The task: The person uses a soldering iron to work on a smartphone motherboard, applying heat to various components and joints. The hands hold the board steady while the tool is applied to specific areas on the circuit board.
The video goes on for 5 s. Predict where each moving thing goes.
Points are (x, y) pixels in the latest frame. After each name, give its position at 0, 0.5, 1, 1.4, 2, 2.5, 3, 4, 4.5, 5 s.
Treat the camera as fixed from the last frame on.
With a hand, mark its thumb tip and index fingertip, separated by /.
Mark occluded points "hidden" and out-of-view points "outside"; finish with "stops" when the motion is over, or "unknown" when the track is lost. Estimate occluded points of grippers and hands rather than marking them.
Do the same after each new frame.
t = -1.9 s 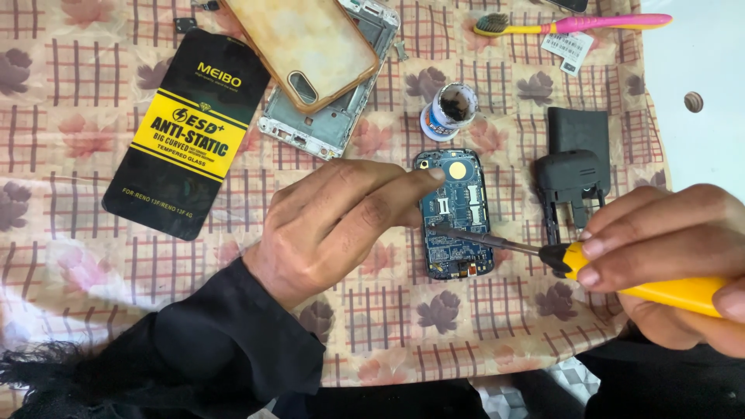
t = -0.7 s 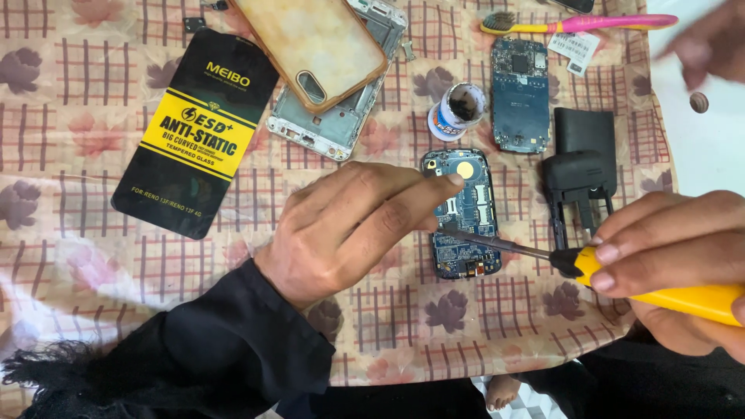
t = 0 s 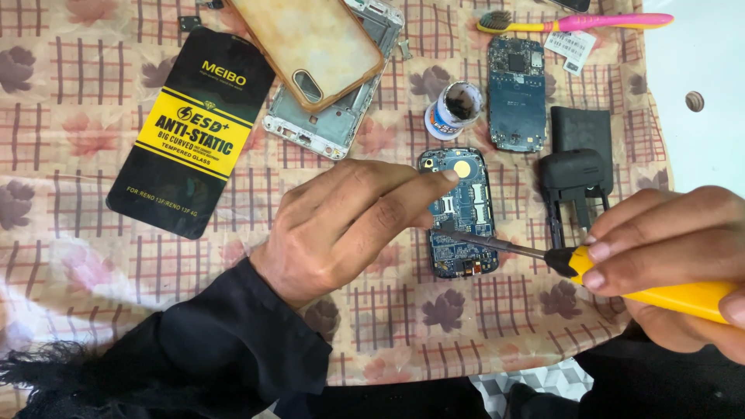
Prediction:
yellow soldering iron: (580, 263) (587, 263) (587, 266) (598, 266) (597, 267) (597, 269) (595, 265) (591, 266) (597, 271) (590, 286)
left hand: (429, 208)/(444, 172) (435, 210)/(447, 175) (435, 212)/(448, 174) (435, 211)/(450, 175) (439, 213)/(453, 177) (440, 213)/(454, 179) (437, 209)/(451, 176) (437, 210)/(450, 177) (445, 217)/(453, 179) (442, 218)/(452, 182)
right hand: (596, 296)/(647, 280) (606, 277)/(616, 272) (628, 286)/(620, 277) (664, 293)/(634, 285) (628, 293)/(623, 285) (636, 287)/(619, 284) (612, 283)/(620, 279) (638, 305)/(647, 296) (634, 313)/(645, 300) (662, 346)/(634, 341)

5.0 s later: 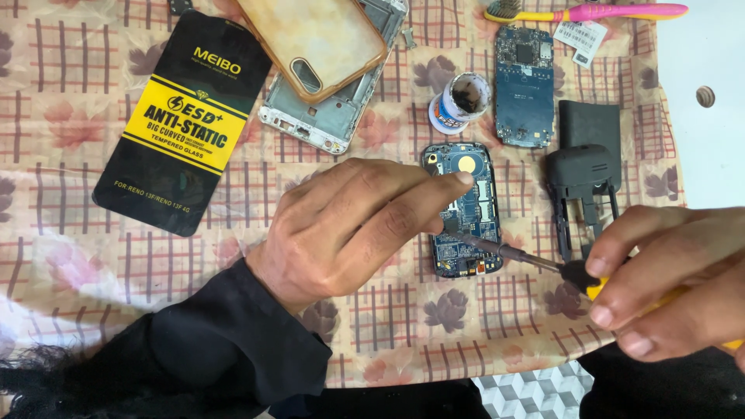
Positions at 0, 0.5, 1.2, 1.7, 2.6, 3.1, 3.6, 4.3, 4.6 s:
yellow soldering iron: (595, 285) (598, 272) (598, 268) (606, 261) (608, 261) (601, 264) (597, 271) (601, 270) (595, 270)
right hand: (667, 347)/(640, 342) (637, 330)/(655, 320) (653, 299)/(651, 295) (671, 295)/(663, 292) (655, 316)/(663, 309) (658, 301)/(673, 295) (696, 318)/(704, 305) (665, 317)/(684, 290) (668, 312)/(685, 285)

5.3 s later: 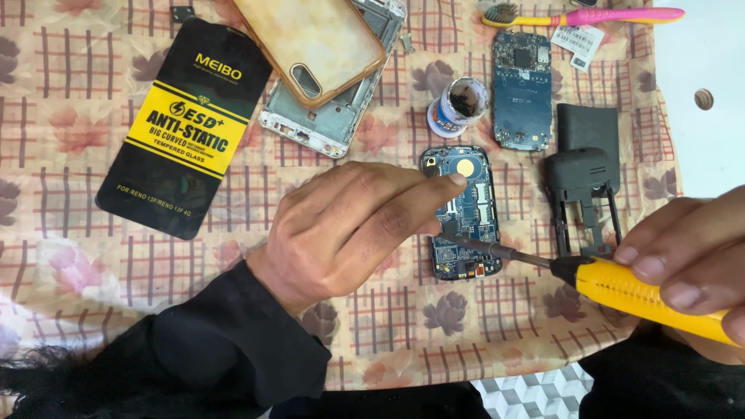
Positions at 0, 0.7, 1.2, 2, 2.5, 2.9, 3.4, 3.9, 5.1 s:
yellow soldering iron: (589, 278) (586, 279) (583, 284) (595, 294) (594, 286) (592, 282) (602, 283) (599, 280) (600, 273)
left hand: (447, 221)/(455, 177) (437, 215)/(452, 177) (436, 218)/(451, 181) (424, 202)/(442, 171) (424, 202)/(444, 168) (425, 209)/(447, 173) (424, 205)/(445, 169) stops
right hand: (714, 344)/(698, 332) (659, 353)/(705, 330) (687, 341)/(699, 329) (703, 320)/(649, 313) (737, 331)/(705, 313) (718, 332)/(707, 318) outside/(665, 301) (741, 299)/(656, 297) (744, 293)/(664, 294)

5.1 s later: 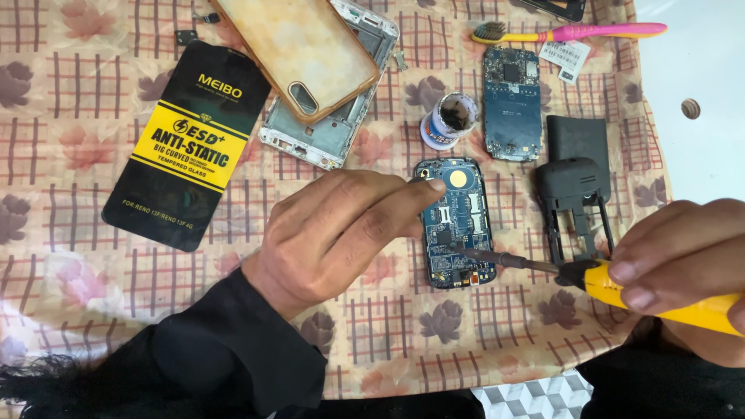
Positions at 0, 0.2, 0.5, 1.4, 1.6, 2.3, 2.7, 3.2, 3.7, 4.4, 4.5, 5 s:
yellow soldering iron: (596, 280) (595, 280) (588, 285) (592, 284) (585, 286) (584, 291) (584, 288) (584, 289) (583, 287) (590, 284) stops
right hand: (737, 299)/(660, 301) (736, 304)/(659, 302) (718, 334)/(688, 325) (733, 338)/(720, 319) (721, 329)/(703, 318) (725, 337)/(695, 328) (725, 330)/(692, 322) (694, 346)/(690, 332) (717, 329)/(704, 317) (728, 304)/(652, 308) (717, 310)/(638, 317) (742, 317)/(700, 310)

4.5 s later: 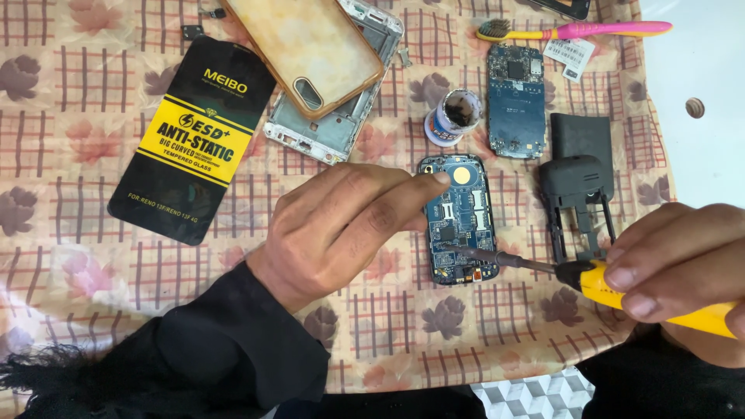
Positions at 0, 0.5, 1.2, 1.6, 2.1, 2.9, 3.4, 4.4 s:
yellow soldering iron: (591, 280) (589, 281) (586, 283) (583, 280) (587, 276) (586, 273) (615, 268) (586, 276)
left hand: (428, 207)/(438, 172) (429, 211)/(442, 174) (428, 212)/(440, 175) (430, 209)/(441, 174) (445, 219)/(451, 181) (442, 217)/(450, 180) (434, 214)/(444, 176) (433, 215)/(442, 176)
right hand: (721, 308)/(641, 315) outside/(703, 309) (738, 305)/(655, 311) outside/(691, 311) (723, 324)/(686, 320) (679, 318)/(685, 291) (652, 284)/(671, 282) (733, 319)/(699, 300)

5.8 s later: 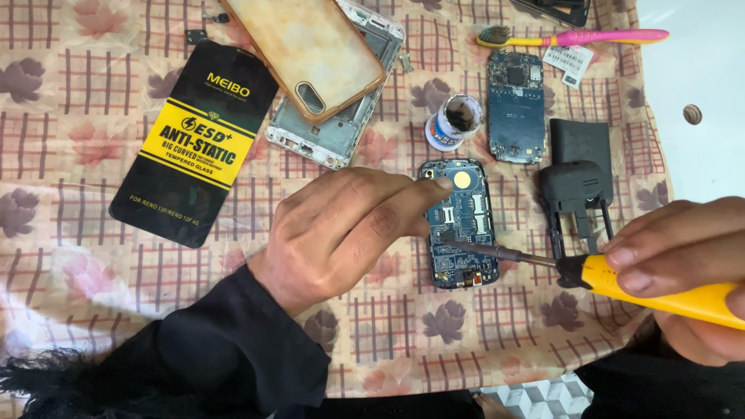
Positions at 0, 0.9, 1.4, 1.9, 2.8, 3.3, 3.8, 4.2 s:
yellow soldering iron: (594, 272) (589, 266) (597, 254) (586, 260) (589, 276) (607, 282) (581, 274) (577, 280)
right hand: (665, 322)/(722, 290) (726, 303)/(710, 281) (694, 274)/(694, 234) (690, 282)/(606, 257) (676, 342)/(660, 266) (661, 312)/(677, 272) (667, 357)/(681, 288) (675, 378)/(725, 294)

